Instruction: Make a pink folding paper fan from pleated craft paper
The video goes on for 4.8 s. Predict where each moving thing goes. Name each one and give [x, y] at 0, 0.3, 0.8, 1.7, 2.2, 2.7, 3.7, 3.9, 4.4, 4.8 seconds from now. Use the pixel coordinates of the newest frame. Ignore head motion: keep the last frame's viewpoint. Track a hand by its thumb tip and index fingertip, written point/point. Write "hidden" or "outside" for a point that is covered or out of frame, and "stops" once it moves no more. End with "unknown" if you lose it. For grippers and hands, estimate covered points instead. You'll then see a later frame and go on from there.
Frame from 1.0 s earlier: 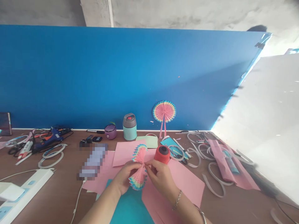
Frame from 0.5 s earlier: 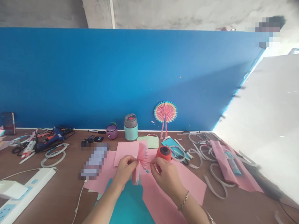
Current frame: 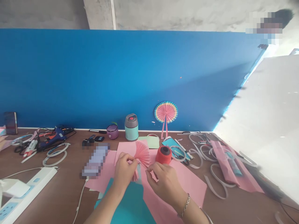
pleated pink paper fan with blue edge: [140, 159] [143, 161] [152, 173] [136, 157] [143, 167] [153, 178] [143, 167] [150, 175] [145, 162] [139, 158]
left hand: [134, 161]/[133, 164] [135, 161]/[138, 164] [146, 169]/[150, 173] [133, 158]/[132, 161] [137, 162]/[139, 167] [146, 171]/[151, 175] [137, 160]/[140, 166] [145, 168]/[147, 175] [141, 160]/[141, 165] [134, 159]/[134, 162]
right hand: [151, 170]/[150, 174] [153, 168]/[153, 175] [161, 155]/[162, 160] [149, 169]/[148, 174] [154, 166]/[151, 170] [158, 157]/[159, 161] [151, 167]/[147, 171] [155, 159]/[153, 162] [153, 162]/[154, 166] [148, 172]/[149, 180]

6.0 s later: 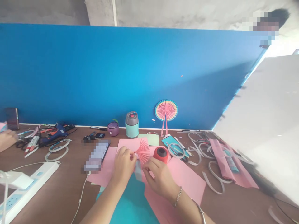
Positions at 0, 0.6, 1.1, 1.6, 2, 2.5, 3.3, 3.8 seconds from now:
pleated pink paper fan with blue edge: [140, 153] [143, 164] [119, 165] [124, 151] [135, 163] [138, 158] [143, 152] [149, 160]
left hand: [131, 155]/[133, 159] [136, 156]/[140, 161] [126, 165]/[126, 169] [129, 148]/[129, 152] [142, 162]/[142, 164] [143, 156]/[144, 156] [135, 155]/[136, 159] [142, 155]/[144, 158]
right hand: [148, 168]/[145, 173] [158, 155]/[155, 159] [160, 154]/[156, 153] [180, 146]/[177, 142] [152, 167]/[145, 150] [153, 160]/[150, 162] [152, 167]/[149, 171] [165, 153]/[162, 157]

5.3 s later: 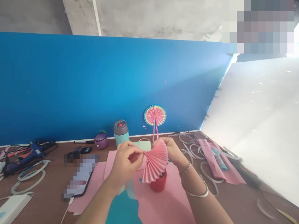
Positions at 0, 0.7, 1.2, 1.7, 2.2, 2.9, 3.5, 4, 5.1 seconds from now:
pleated pink paper fan with blue edge: [150, 159] [144, 158] [148, 162] [131, 141] [142, 145] [140, 142] [138, 146] [146, 165] [141, 158]
red thread spool: [158, 180] [158, 180] [158, 180] [150, 179] [155, 150] [157, 145] stops
left hand: [140, 153]/[143, 157] [136, 151]/[139, 156] [139, 151]/[145, 153] [129, 141]/[129, 141] [138, 146]/[139, 146] [136, 145]/[137, 147] [129, 149]/[132, 154] [140, 153]/[146, 156] [141, 150]/[142, 150]
right hand: [154, 146]/[155, 149] [151, 149]/[149, 155] [152, 141]/[151, 144] [154, 184]/[148, 168] [155, 148]/[155, 139] [145, 150]/[140, 151] [147, 161]/[148, 168] [155, 141]/[152, 143] [147, 145]/[144, 146]

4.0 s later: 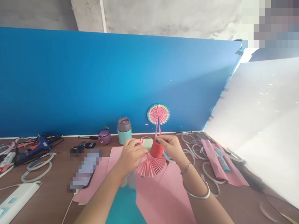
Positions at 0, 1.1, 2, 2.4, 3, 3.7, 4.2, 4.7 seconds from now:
pleated pink paper fan with blue edge: [149, 162] [144, 155] [145, 156] [146, 156] [142, 155] stops
left hand: [142, 150]/[149, 154] [144, 147]/[145, 148] [142, 151]/[148, 152] [141, 153]/[149, 154] [145, 151]/[147, 153] [145, 151]/[147, 151] [144, 145]/[146, 144] [142, 145]/[145, 147]
right hand: [158, 139]/[155, 141] [150, 143]/[147, 143] [149, 148]/[152, 151] [149, 148]/[152, 151] [149, 151]/[150, 153] [151, 152]/[149, 153] [150, 148]/[147, 149] [149, 148]/[146, 150]

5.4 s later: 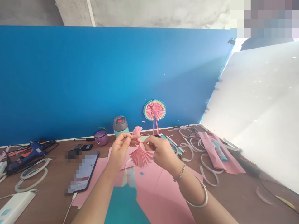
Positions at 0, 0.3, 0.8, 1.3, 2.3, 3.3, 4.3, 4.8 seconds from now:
pleated pink paper fan with blue edge: [140, 148] [138, 146] [145, 151] [142, 147] [140, 149] [141, 158] [139, 152] [135, 150]
left hand: [131, 136]/[132, 139] [131, 136]/[131, 140] [140, 147]/[142, 147] [136, 148]/[139, 154] [141, 148]/[138, 154] [142, 153]/[141, 155] [139, 147]/[136, 150] [136, 145]/[132, 147]
right hand: [152, 148]/[148, 151] [148, 145]/[147, 150] [149, 147]/[146, 151] [149, 150]/[148, 153] [143, 154]/[142, 157] [147, 152]/[148, 156] [152, 151]/[152, 156] [158, 149]/[156, 152]

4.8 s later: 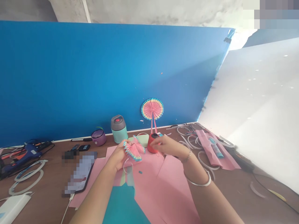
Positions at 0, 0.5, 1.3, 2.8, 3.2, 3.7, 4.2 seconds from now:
pleated pink paper fan with blue edge: [133, 149] [133, 147] [132, 142] [129, 152] [118, 154] [125, 155] [130, 159]
black-handled scissors: hidden hidden hidden [177, 124] [148, 163] [138, 174] [139, 170]
left hand: [134, 144]/[130, 146] [133, 141]/[131, 144] [134, 145]/[131, 138] [131, 151]/[127, 150] [121, 156]/[117, 154] [126, 159]/[124, 155] [131, 161]/[127, 160]
right hand: [156, 147]/[154, 151] [176, 152]/[175, 149] unknown

